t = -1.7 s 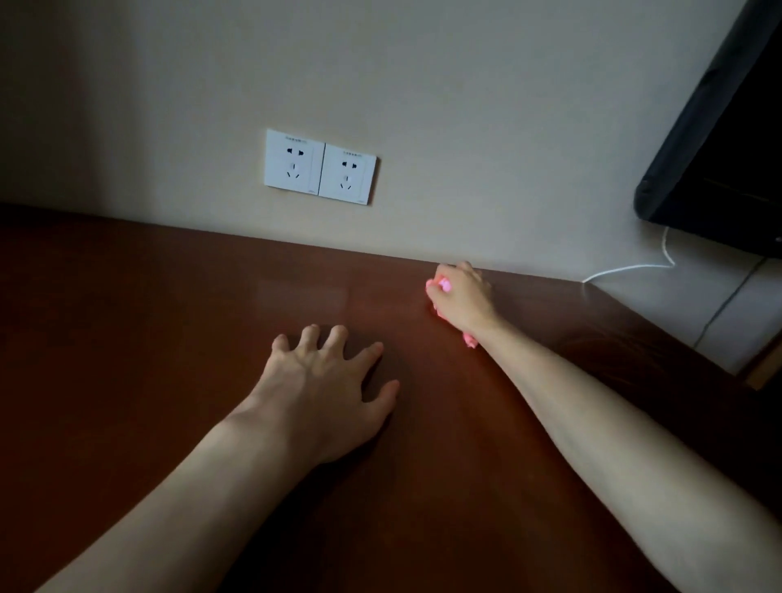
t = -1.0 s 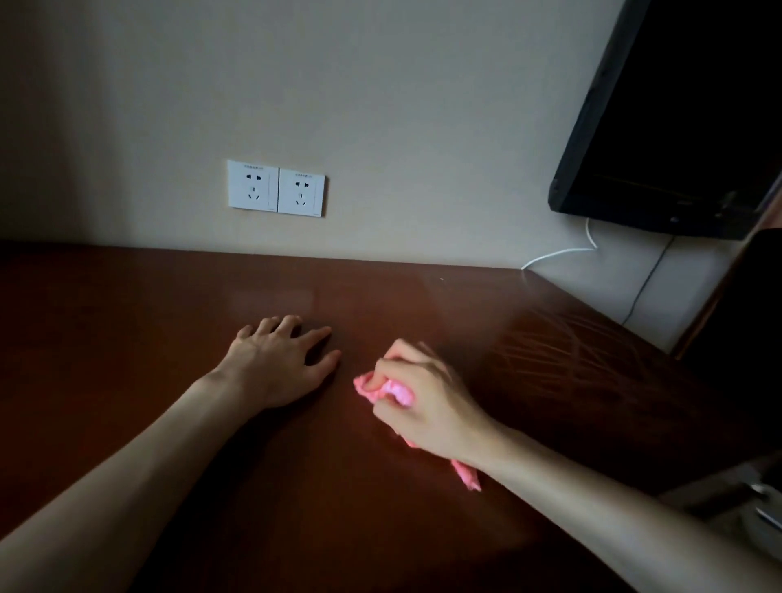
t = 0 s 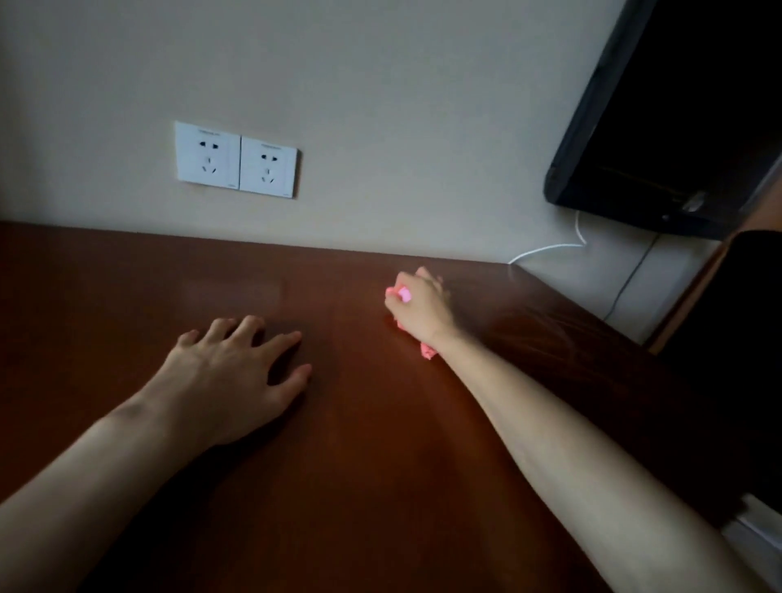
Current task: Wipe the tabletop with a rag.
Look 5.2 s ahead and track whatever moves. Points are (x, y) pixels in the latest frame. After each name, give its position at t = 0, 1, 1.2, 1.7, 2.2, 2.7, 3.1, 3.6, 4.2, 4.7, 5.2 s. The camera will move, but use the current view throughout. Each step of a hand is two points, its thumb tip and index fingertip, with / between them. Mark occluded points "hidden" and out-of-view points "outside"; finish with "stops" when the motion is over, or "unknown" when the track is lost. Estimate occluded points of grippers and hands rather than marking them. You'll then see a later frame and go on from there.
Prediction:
pink rag: (404, 296) (415, 275) (415, 294) (390, 255) (408, 272) (481, 445) (442, 339) (450, 446) (503, 443) (492, 368) (498, 373)
left hand: (316, 366)/(303, 323) (424, 392)/(408, 355) (419, 393)/(402, 366) (407, 394)/(391, 372) (413, 378)/(401, 330) (411, 385)/(398, 346) (408, 384)/(394, 347) (400, 375)/(398, 347) (455, 376)/(444, 339) (455, 358)/(439, 323) (453, 358)/(439, 323)
right hand: (393, 294)/(397, 299) (406, 275)/(410, 278) (407, 256)/(412, 256) (378, 254)/(380, 257) (398, 269)/(400, 275) (460, 445)/(462, 439) (425, 336)/(431, 339) (424, 443)/(429, 438) (481, 443)/(488, 433) (476, 367)/(483, 360) (483, 370)/(491, 366)

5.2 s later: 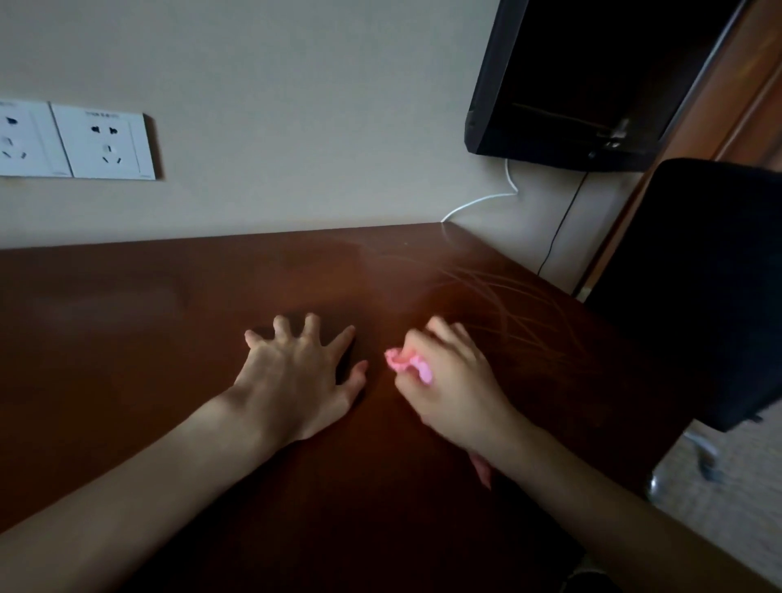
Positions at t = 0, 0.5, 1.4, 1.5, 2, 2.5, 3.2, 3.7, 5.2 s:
pink rag: (422, 369) (406, 343) (266, 257) (284, 259) (392, 251) (398, 395) (526, 441) (601, 395) (565, 340)
left hand: (369, 360)/(355, 317) (369, 362)/(355, 321) (338, 353)/(321, 340) (344, 343)/(337, 316) (347, 341)/(335, 294) (341, 337)/(332, 311) (442, 375)/(426, 347) (438, 374)/(425, 347) (434, 375)/(431, 340)
right hand: (404, 369)/(414, 361) (390, 347)/(400, 341) (252, 261)/(256, 260) (265, 263)/(272, 264) (385, 249)/(388, 250) (379, 395)/(388, 397) (508, 444)/(517, 448) (571, 390)/(579, 401) (562, 341)/(564, 339)

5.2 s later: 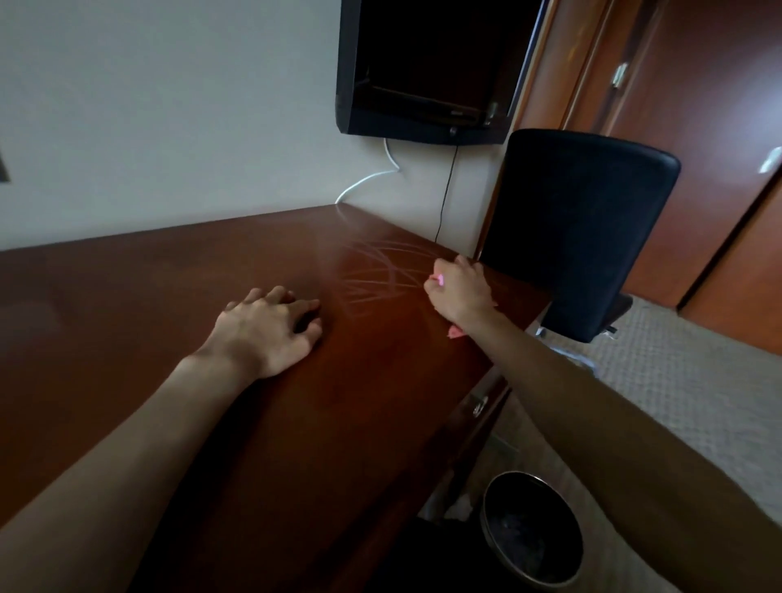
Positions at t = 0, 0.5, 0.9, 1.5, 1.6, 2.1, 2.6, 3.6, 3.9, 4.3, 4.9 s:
pink rag: (440, 281) (423, 291) (420, 314) (385, 319) (371, 309) (343, 219) (386, 304) (367, 289) (362, 280) (396, 276) (342, 269)
left hand: (324, 319)/(322, 295) (322, 315)/(323, 292) (322, 316)/(322, 292) (303, 318)/(309, 301) (307, 319)/(309, 302) (302, 318)/(306, 304) (303, 319)/(307, 303) (303, 319)/(307, 303) (298, 320)/(309, 301) (291, 314)/(310, 299) (301, 286)/(299, 281)
right hand: (436, 281)/(439, 280) (407, 291)/(417, 297) (400, 268)/(409, 262) (370, 295)/(366, 295) (349, 322)/(346, 301) (367, 172)/(359, 175) (348, 254)/(344, 239) (356, 285)/(366, 283) (351, 280)/(361, 277) (379, 281)/(389, 277) (338, 274)/(344, 264)

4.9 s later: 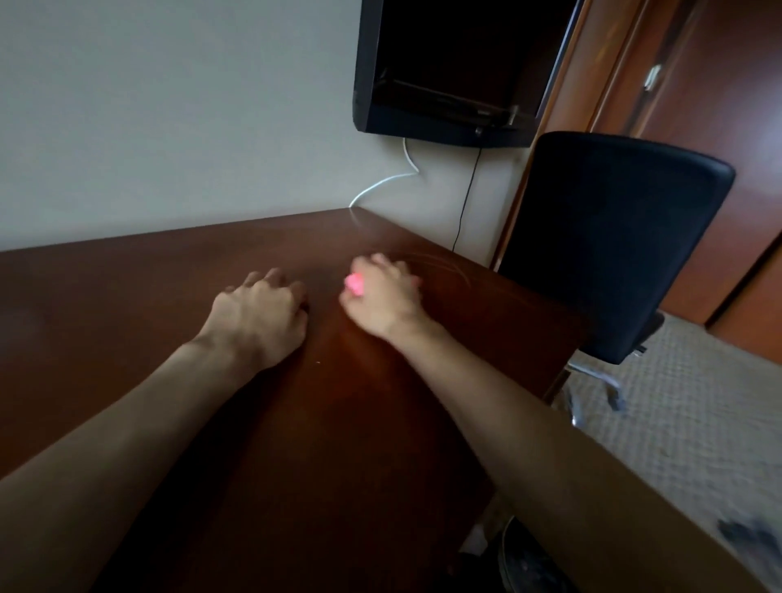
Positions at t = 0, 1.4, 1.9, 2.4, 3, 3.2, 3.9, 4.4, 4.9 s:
pink rag: (356, 285) (499, 292) (424, 266) (463, 294) (385, 295) (471, 339) (504, 308) (500, 296) (353, 346)
left hand: (307, 306)/(306, 298) (301, 300)/(306, 279) (302, 300)/(307, 275) (302, 299)/(305, 275) (304, 299)/(309, 276) stops
right hand: (351, 291)/(358, 279) (483, 296)/(493, 302) (417, 270)/(427, 273) (444, 297)/(445, 292) (369, 301)/(379, 297) (448, 343)/(445, 331) (479, 312)/(482, 305) (486, 297)/(494, 300) (332, 363)/(338, 343)

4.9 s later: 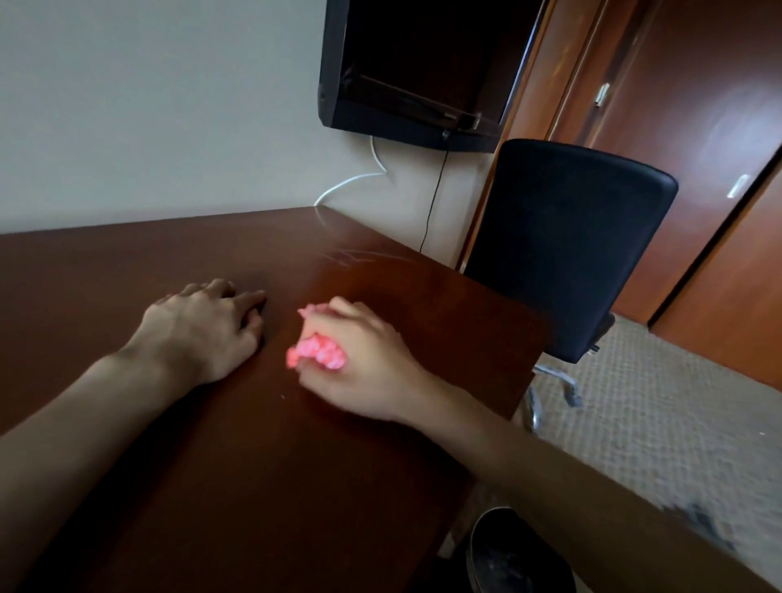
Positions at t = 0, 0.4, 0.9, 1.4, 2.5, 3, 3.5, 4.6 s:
pink rag: (320, 351) (326, 290) (341, 280) (288, 319) (335, 295) (387, 256) (330, 239) (306, 237)
right hand: (296, 370)/(303, 348) (314, 297)/(323, 294) (323, 284)/(342, 285) (259, 335)/(266, 326) (311, 301)/(326, 296) (374, 257)/(389, 265) (322, 242)/(333, 241) (296, 244)/(306, 243)

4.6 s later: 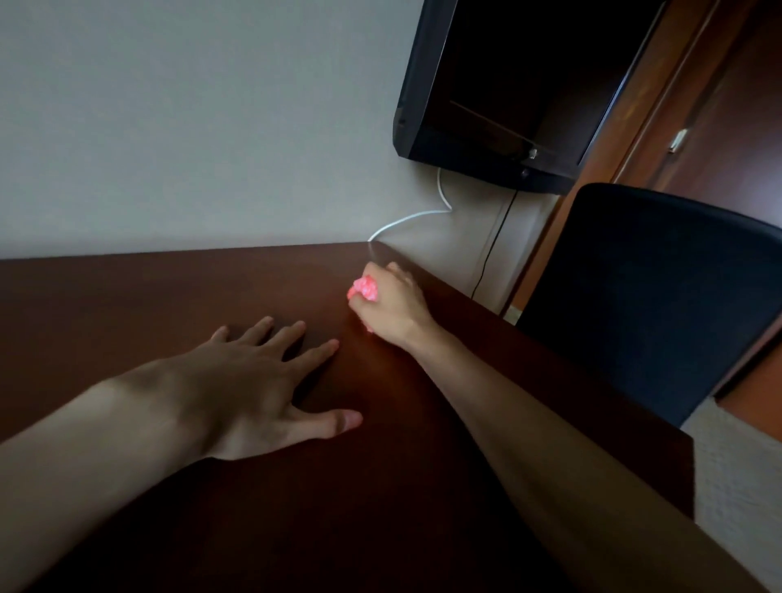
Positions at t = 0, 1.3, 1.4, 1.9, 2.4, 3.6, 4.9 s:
pink rag: (364, 289) (373, 310) (367, 332) (318, 334) (311, 301) (378, 317) (324, 265)
left hand: (357, 420)/(345, 337) (361, 424)/(342, 339) (361, 418)/(340, 335) (274, 400)/(263, 307) (265, 401)/(260, 311) (267, 397)/(260, 311) (274, 394)/(267, 309)
right hand: (350, 296)/(363, 295) (356, 318)/(372, 314) (344, 339)/(359, 334) (299, 343)/(312, 333) (296, 308)/(313, 306) (356, 321)/(372, 322) (307, 273)/(317, 272)

